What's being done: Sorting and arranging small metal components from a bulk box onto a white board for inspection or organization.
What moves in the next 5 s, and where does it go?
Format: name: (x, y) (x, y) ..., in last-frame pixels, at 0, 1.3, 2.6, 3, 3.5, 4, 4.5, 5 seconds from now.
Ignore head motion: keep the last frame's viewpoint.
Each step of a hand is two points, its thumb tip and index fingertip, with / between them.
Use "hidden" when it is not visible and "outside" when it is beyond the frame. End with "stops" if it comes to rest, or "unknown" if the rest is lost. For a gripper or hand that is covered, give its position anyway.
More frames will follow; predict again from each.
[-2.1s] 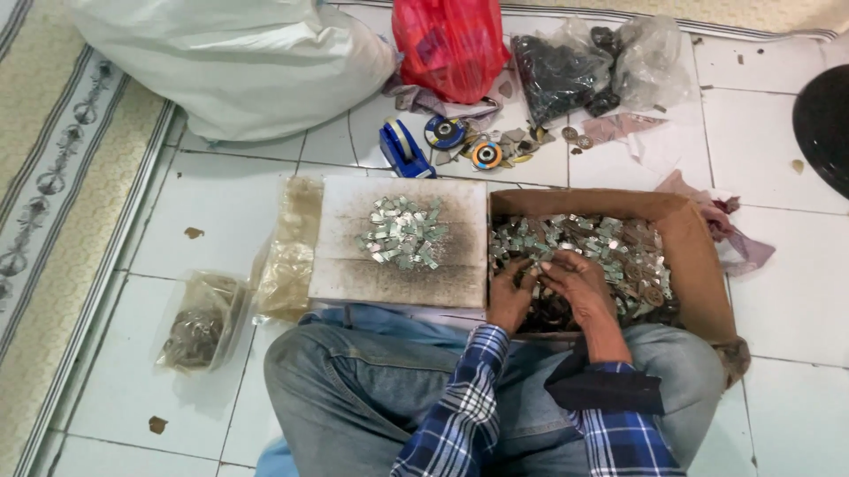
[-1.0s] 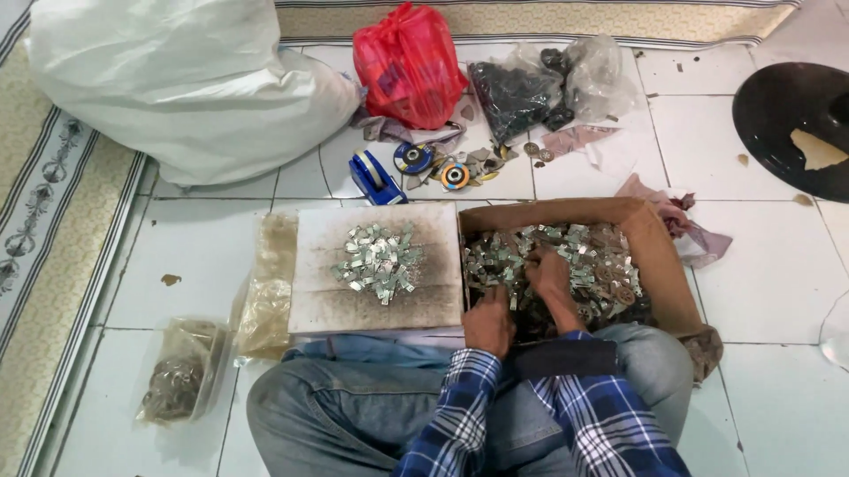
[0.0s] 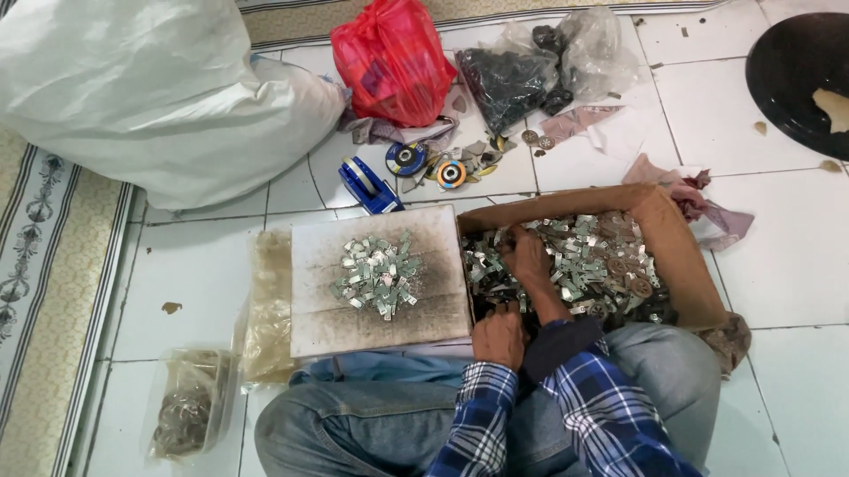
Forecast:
few small silver metal clips: hidden hidden (491, 269) (484, 276) (493, 277) (490, 270) (420, 274) hidden
left hand: (516, 320)/(513, 313) (509, 321)/(506, 321) (491, 290)/(482, 282) (471, 270)/(470, 269) (486, 275)/(481, 274) (481, 276)/(476, 273) (418, 282)/(415, 277) (393, 325)/(376, 300)
right hand: (506, 249)/(509, 234) (502, 272)/(501, 257) (498, 272)/(490, 263) (494, 279)/(489, 267) (496, 277)/(499, 260) (501, 266)/(498, 254) (430, 275)/(422, 263) (405, 325)/(394, 313)

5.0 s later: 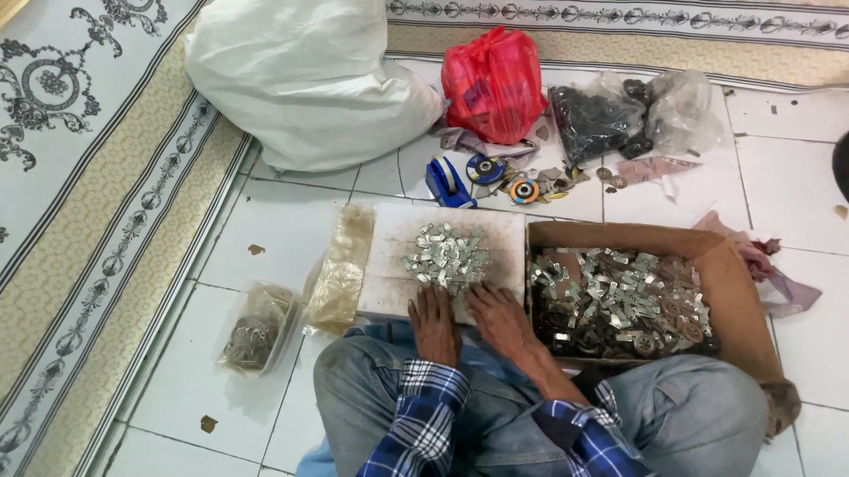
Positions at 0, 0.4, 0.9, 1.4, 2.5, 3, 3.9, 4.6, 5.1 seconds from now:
left hand: (452, 312)/(443, 286) (455, 292)/(446, 267) (561, 291)/(565, 276) (557, 331)/(557, 311) (562, 316)/(560, 308) (568, 281)/(568, 283) (552, 267)/(564, 273) (575, 294)/(564, 283) (562, 300)/(561, 277)
right hand: (469, 308)/(459, 297) (480, 288)/(466, 293) (591, 297)/(588, 276) (571, 298)/(567, 285) (564, 304)/(564, 299) (570, 295)/(576, 288) (582, 284)/(585, 281) (587, 280)/(590, 279) (592, 278)/(590, 279)

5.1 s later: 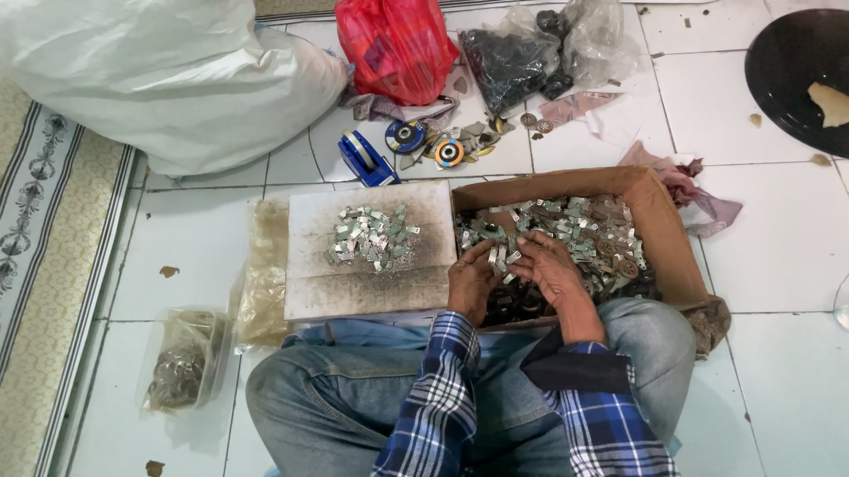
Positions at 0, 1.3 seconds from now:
handful of small silver metal clips: (503, 258) (387, 240)
left hand: (490, 267)/(487, 243) (349, 239)/(372, 229)
right hand: (519, 238)/(519, 238) (396, 225)/(399, 221)

